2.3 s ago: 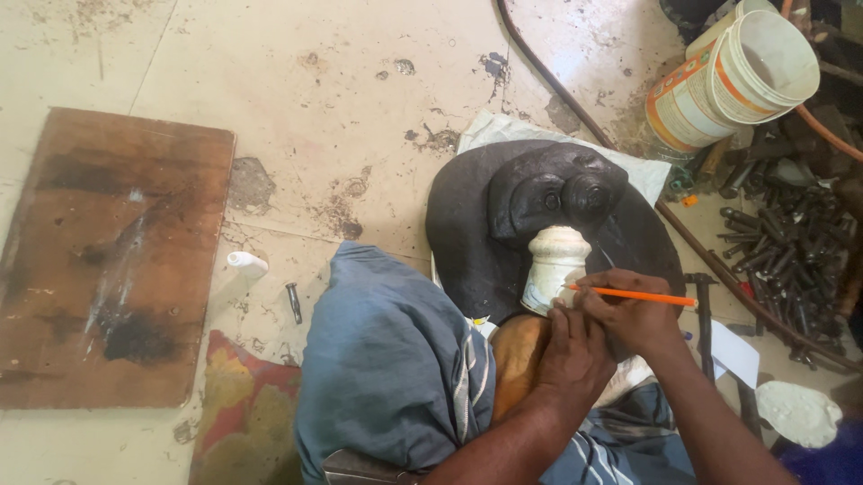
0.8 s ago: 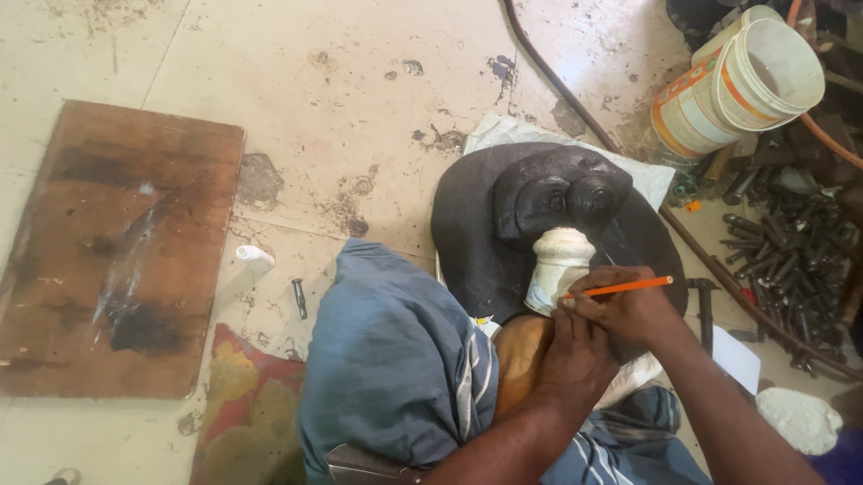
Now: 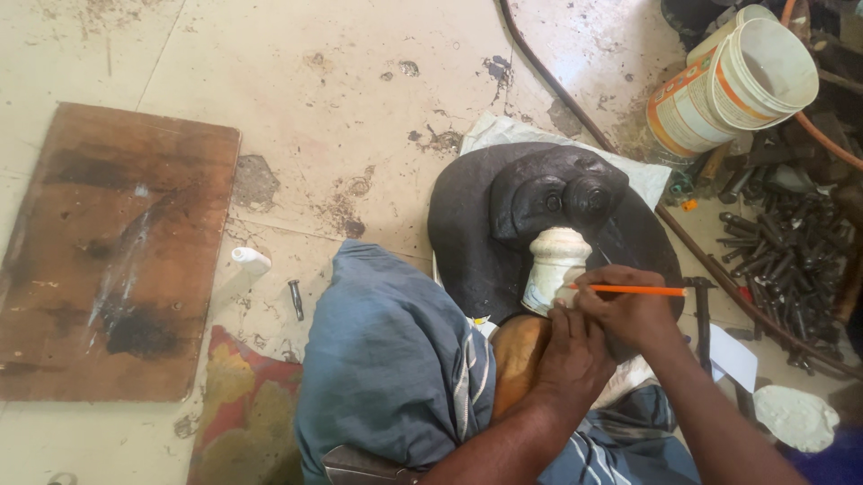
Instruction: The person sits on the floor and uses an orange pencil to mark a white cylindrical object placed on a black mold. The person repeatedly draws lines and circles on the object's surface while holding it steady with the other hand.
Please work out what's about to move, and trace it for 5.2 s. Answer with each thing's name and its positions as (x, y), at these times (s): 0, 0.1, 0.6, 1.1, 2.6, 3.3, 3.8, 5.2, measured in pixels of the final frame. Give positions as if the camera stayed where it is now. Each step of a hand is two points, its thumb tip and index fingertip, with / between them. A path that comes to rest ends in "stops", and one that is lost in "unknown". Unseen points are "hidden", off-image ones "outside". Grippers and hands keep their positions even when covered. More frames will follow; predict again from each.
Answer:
orange pencil: (628, 288) (636, 292) (663, 326) (607, 348) (597, 356) (611, 355) (614, 352) (620, 341)
white cylindrical object: (554, 269) (555, 272) (555, 274) (554, 282) (551, 254) (552, 248) stops
left hand: (590, 362)/(588, 332) (590, 360)/(590, 329) (584, 355)/(582, 331) (564, 346)/(564, 336) (574, 306)/(583, 304) (594, 291)/(597, 294) (590, 297)/(595, 296) (586, 297)/(600, 287)
right hand: (580, 293)/(582, 283) (586, 291)/(588, 282) (617, 296)/(607, 285) (580, 333)/(579, 311) (561, 333)/(568, 311) (567, 334)/(574, 314) (566, 331)/(573, 312) (568, 325)/(574, 306)

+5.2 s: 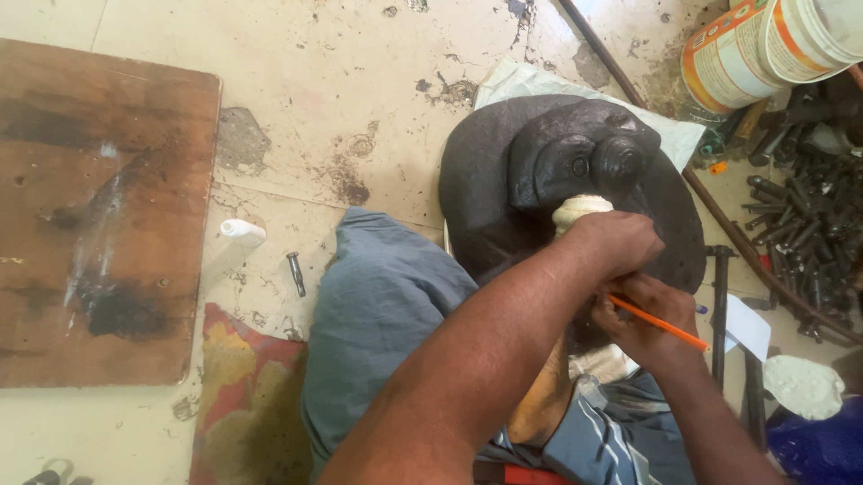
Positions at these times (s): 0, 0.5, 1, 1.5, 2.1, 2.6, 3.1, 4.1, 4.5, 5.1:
orange pencil: (657, 322) (655, 322) (653, 321) (713, 339) (615, 305) (600, 300) (622, 362) (561, 365) (559, 355) (553, 350)
white cylindrical object: (578, 210) (577, 211) (573, 210) (572, 213) (579, 256) (568, 260) (568, 260) (569, 281) (601, 301) (562, 292)
small white paper template: hidden hidden hidden hidden hidden hidden (602, 341) (542, 355) (544, 345) (540, 342)
left hand: (616, 269)/(633, 259) (618, 268)/(630, 260) (615, 268)/(626, 261) (621, 261)/(623, 260) (562, 253)/(589, 249) (406, 268)/(412, 248) (387, 261)/(390, 241) (579, 233)/(565, 229) (594, 252)/(577, 236) (560, 240)/(544, 222)
right hand: (599, 302)/(606, 282) (597, 303)/(604, 283) (599, 303)/(601, 283) (673, 296)/(663, 282) (574, 290)/(608, 273) (562, 292)/(593, 275) (602, 350)/(609, 336) (545, 356)/(551, 342) (548, 350)/(553, 333) (544, 348)/(547, 331)

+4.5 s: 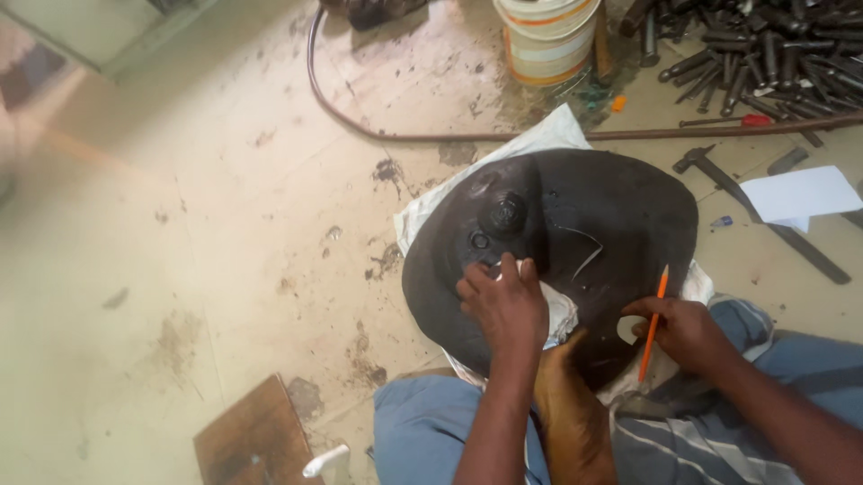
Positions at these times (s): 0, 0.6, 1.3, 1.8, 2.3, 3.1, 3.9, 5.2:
orange pencil: (653, 325) (644, 323) (643, 325) (648, 328) (636, 325) (623, 329) (613, 319) (653, 408)
white cylindrical object: (553, 310) (540, 311) (518, 296) (523, 302) (497, 297) (481, 305) (483, 303) (503, 273)
small white paper template: (630, 327) (624, 327) (623, 329) (626, 332) (612, 333) (594, 333) (589, 328) (596, 401)
left hand: (529, 266)/(514, 261) (512, 271)/(498, 262) (490, 251)/(497, 252) (524, 281)/(513, 254) (490, 250)/(493, 249) (472, 255)/(478, 254) (470, 254)/(475, 254) (582, 391)/(590, 389)
right hand: (637, 329)/(629, 309) (632, 330)/(623, 310) (628, 331)/(622, 314) (628, 332)/(624, 314) (617, 336)/(612, 312) (607, 330)/(599, 315) (614, 332)/(608, 321) (624, 414)/(628, 389)

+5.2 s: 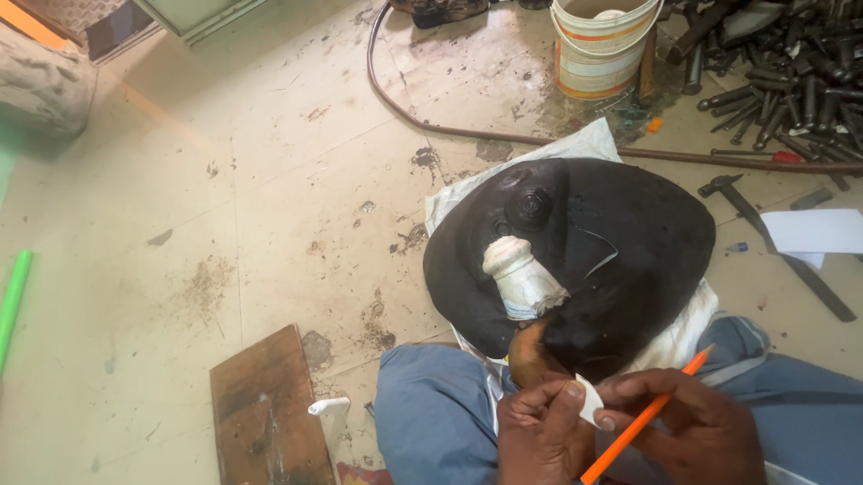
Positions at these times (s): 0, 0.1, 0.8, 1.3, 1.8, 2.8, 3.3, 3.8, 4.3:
orange pencil: (645, 418) (642, 420) (629, 431) (640, 413) (647, 401) (643, 404) (654, 402) (629, 389) (627, 406)
small white paper template: (589, 401) (592, 403) (573, 420) (589, 399) (596, 386) (589, 413) (593, 407) (598, 418) (603, 443)
left hand: (576, 388)/(584, 388) (576, 389)/(587, 394) (595, 413)/(580, 409) (592, 401)/(603, 385) (592, 411)/(594, 387) (576, 417)/(571, 393) (580, 427)/(563, 375) (601, 437)/(577, 382) (599, 438)/(590, 402)
right hand: (616, 420)/(623, 397) (615, 423)/(623, 399) (612, 444)/(616, 416) (617, 420)/(626, 402) (626, 410)/(632, 391) (625, 420)/(628, 395) (636, 408)/(645, 394) (620, 399)/(617, 382) (617, 416)/(618, 399)

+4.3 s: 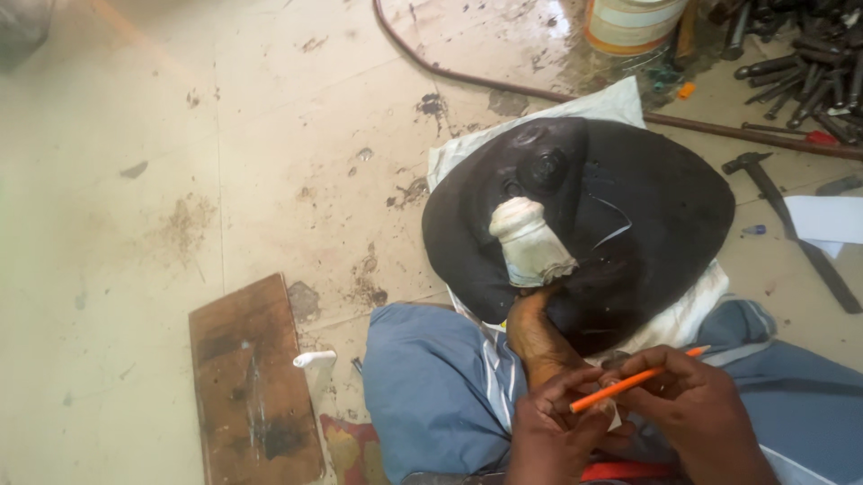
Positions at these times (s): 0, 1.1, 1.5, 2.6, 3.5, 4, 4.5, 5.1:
orange pencil: (636, 379) (604, 401) (600, 402) (610, 272) (591, 275) stops
small white paper template: (610, 414) (568, 395) (560, 392) (388, 316) stops
left hand: (609, 409)/(600, 373) (556, 395)/(556, 371) (553, 397)/(554, 379) (389, 324)/(385, 324) stops
right hand: (626, 388)/(627, 371) (573, 419)/(576, 389) (572, 413)/(578, 401) (555, 263)/(546, 257) (541, 278)/(536, 265) (546, 280)/(540, 266) (534, 272)/(534, 261) (539, 275)/(537, 262)

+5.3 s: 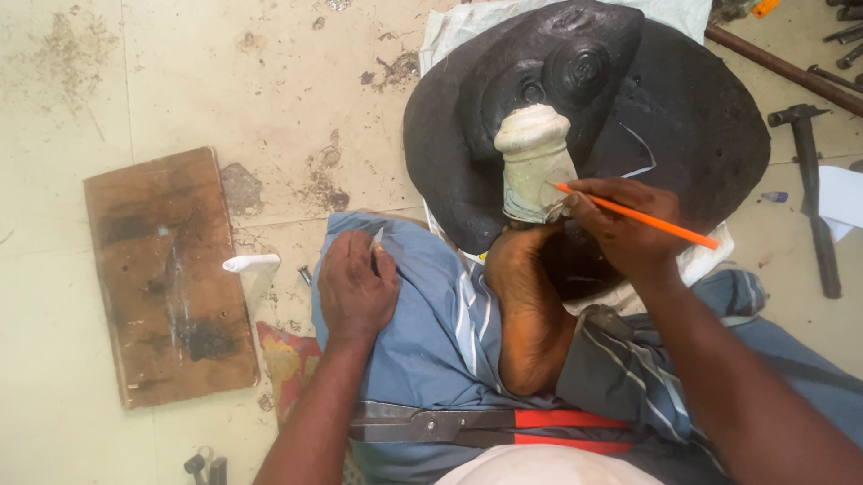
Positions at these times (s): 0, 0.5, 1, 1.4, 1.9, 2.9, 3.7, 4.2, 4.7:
orange pencil: (636, 216) (630, 222) (632, 220) (637, 215) (672, 181) (659, 179) (680, 186) (680, 190) (685, 191)
right hand: (574, 196)/(573, 182) (571, 205)/(569, 189) (572, 198)/(571, 185) (576, 193)/(576, 182) (603, 174)/(601, 165) (586, 179)/(587, 171) (607, 188)/(605, 183) (606, 191)/(606, 189) (609, 195)/(609, 192)

